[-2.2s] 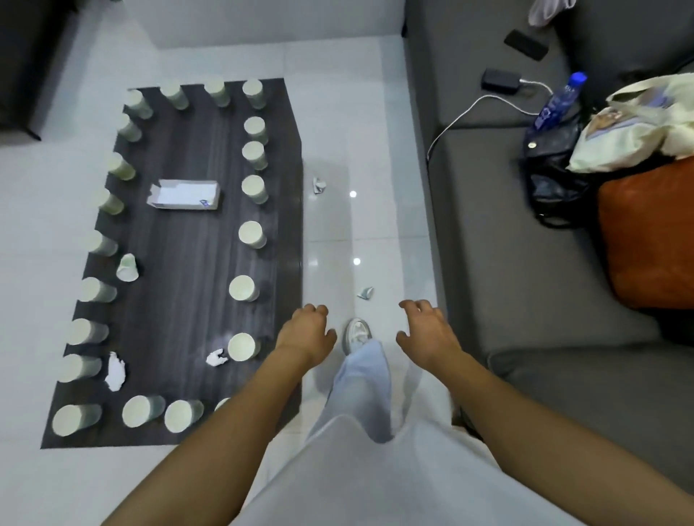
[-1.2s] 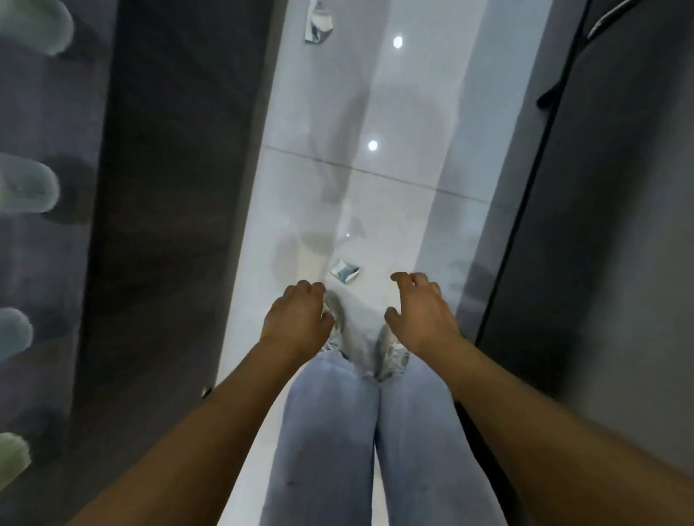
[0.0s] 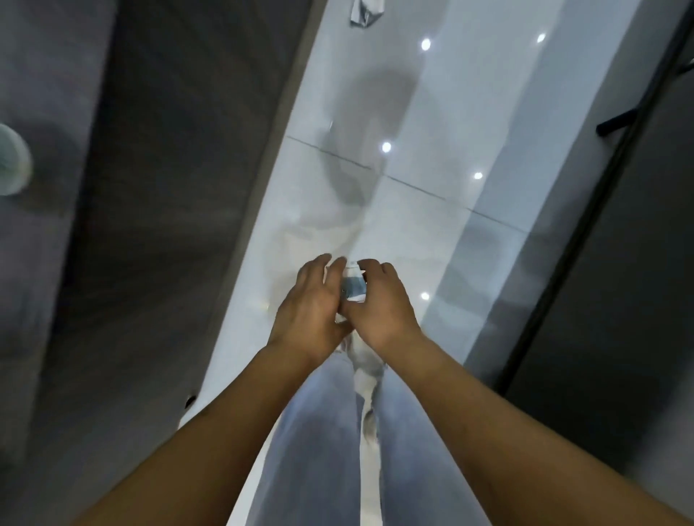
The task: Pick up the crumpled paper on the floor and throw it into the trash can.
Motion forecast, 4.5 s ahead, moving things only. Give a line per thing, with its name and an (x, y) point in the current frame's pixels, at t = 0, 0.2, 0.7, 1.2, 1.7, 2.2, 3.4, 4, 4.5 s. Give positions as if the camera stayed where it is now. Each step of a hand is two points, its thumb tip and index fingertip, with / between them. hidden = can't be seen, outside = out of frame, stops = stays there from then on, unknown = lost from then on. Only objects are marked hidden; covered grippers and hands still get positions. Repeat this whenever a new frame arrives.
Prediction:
crushed blue and white paper cup: (354, 283) (350, 270) (315, 121) outside outside (352, 32) (362, 17) hidden hidden
crushed blue and white paper cup: (367, 11) (367, 11) (367, 11) (367, 11) (367, 11) (367, 11) outside hidden hidden
left hand: (355, 314)/(342, 251) (345, 302)/(343, 230) (328, 138)/(298, 70) outside outside (365, 39)/(346, 15) (376, 18)/outside unknown
right hand: (336, 295)/(353, 261) (327, 290)/(347, 246) (355, 81)/(395, 54) outside outside (364, 19)/outside outside unknown

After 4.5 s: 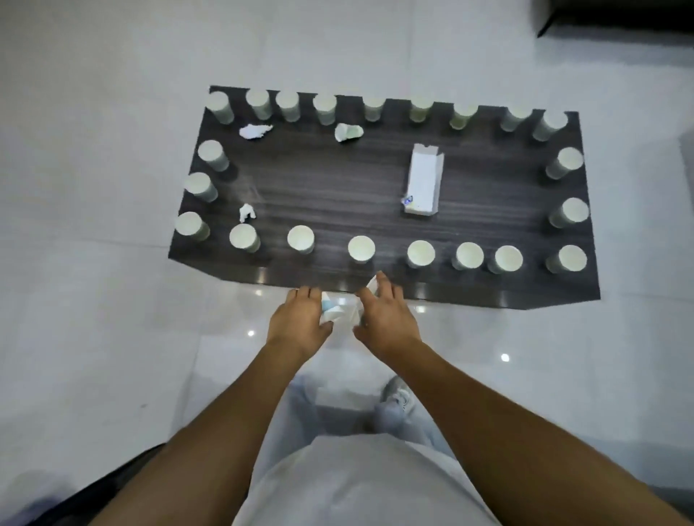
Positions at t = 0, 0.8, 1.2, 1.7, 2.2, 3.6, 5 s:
crushed blue and white paper cup: (330, 308) (0, 311) outside outside outside outside outside
crushed blue and white paper cup: (365, 298) (60, 288) (2, 204) outside outside outside outside
left hand: (334, 317)/(320, 288) outside outside outside outside outside outside
right hand: (356, 324)/(358, 289) (43, 307)/(41, 277) outside outside outside outside outside

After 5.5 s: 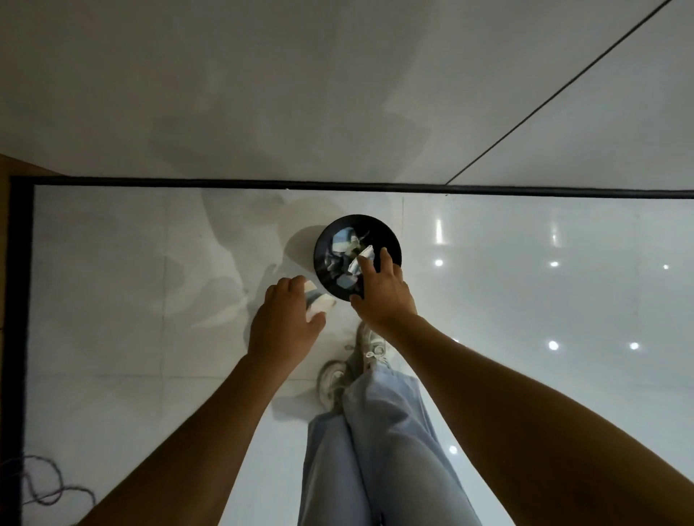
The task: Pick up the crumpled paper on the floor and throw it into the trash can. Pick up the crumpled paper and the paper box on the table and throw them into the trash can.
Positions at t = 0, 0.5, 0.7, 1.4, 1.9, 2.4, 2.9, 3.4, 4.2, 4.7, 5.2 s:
crushed blue and white paper cup: (317, 299) (372, 261) hidden hidden hidden hidden hidden hidden hidden hidden hidden
left hand: (326, 306)/(304, 274) (375, 282)/(356, 242) (386, 286)/(376, 250) outside/(554, 501) outside outside outside outside outside outside outside
right hand: (353, 293)/(362, 251) (396, 296)/(401, 259) (406, 314)/(415, 274) outside outside outside outside outside outside outside outside

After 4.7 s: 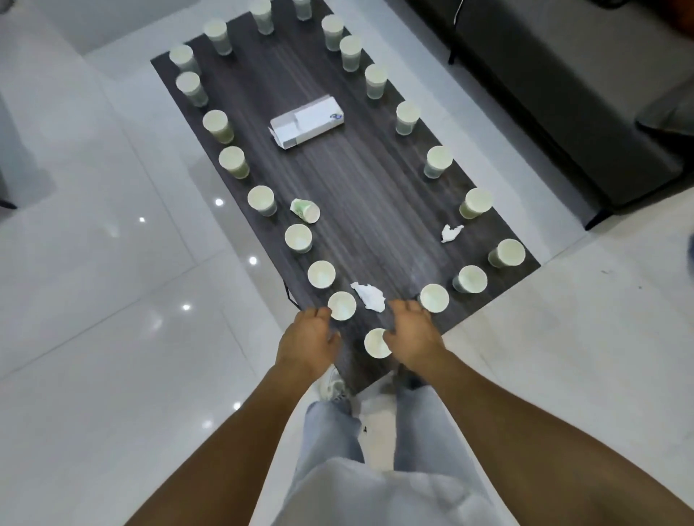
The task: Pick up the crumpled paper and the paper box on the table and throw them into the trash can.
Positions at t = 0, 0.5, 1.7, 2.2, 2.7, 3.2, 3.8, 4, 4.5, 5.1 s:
larger crumpled white tissue: (370, 296) (361, 295) (393, 270) (420, 260) (414, 263) (404, 273) (396, 275) (382, 299) outside outside
small crumpled white tissue: (451, 232) (451, 232) (451, 232) (451, 232) (451, 232) (438, 258) (423, 272) (403, 282) (332, 389) outside
left hand: (338, 327)/(330, 309) (353, 292)/(342, 280) (396, 287)/(385, 249) (435, 271)/(421, 243) (415, 259)/(406, 253) (406, 269)/(394, 261) (395, 273)/(383, 266) (381, 301)/(366, 293) outside outside
right hand: (390, 328)/(391, 301) (369, 302)/(362, 282) (386, 270)/(390, 256) (421, 262)/(417, 244) (439, 244)/(435, 233) (451, 245)/(439, 234) (439, 254)/(427, 245) (418, 270)/(409, 262) (346, 498)/(321, 494) outside

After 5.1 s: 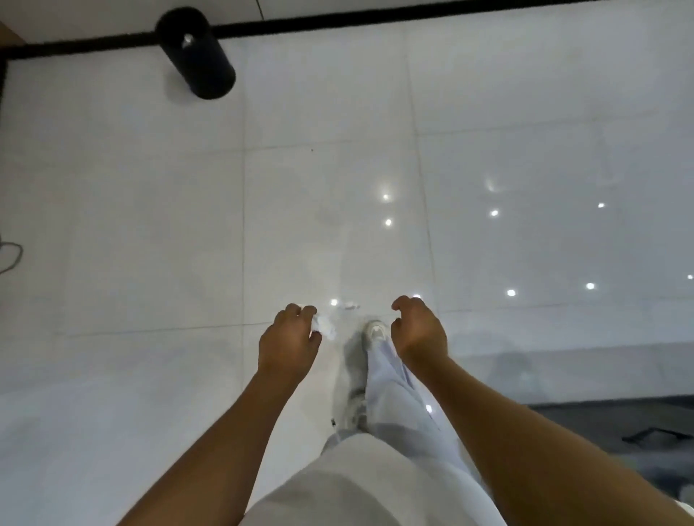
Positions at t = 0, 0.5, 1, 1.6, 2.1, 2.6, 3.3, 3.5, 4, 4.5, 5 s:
larger crumpled white tissue: (322, 325) (298, 287) (295, 299) (295, 306) (266, 275) (157, 186) (105, 27) outside outside outside outside
small crumpled white tissue: (351, 306) (351, 306) (351, 306) (328, 307) (301, 276) (193, 175) (156, 28) outside outside outside hidden
left hand: (315, 326)/(313, 306) (292, 287)/(288, 275) (292, 300)/(290, 291) (293, 306)/(291, 299) (262, 276)/(260, 268) (151, 185)/(149, 172) (103, 24)/(100, 17) outside outside outside outside
right hand: (405, 318)/(395, 306) (365, 276)/(358, 262) (331, 305)/(327, 291) (328, 314)/(323, 305) (298, 274)/(292, 267) (184, 167)/(175, 161) (144, 10)/(137, 9) outside outside outside outside

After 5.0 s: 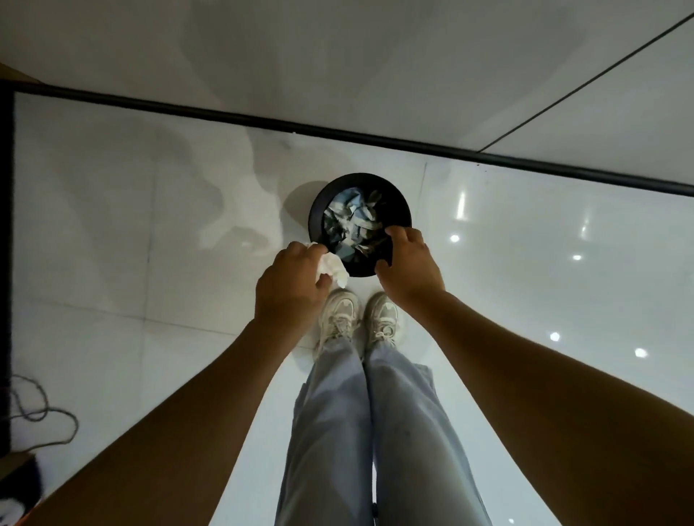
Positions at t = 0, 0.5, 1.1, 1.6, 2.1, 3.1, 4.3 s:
larger crumpled white tissue: (332, 268) (381, 212) hidden hidden hidden hidden hidden
left hand: (327, 268)/(322, 241) (376, 230)/(381, 196) (648, 501)/(646, 424) outside outside outside outside
right hand: (383, 258)/(391, 222) (413, 257)/(421, 229) outside/(682, 500) outside outside outside outside

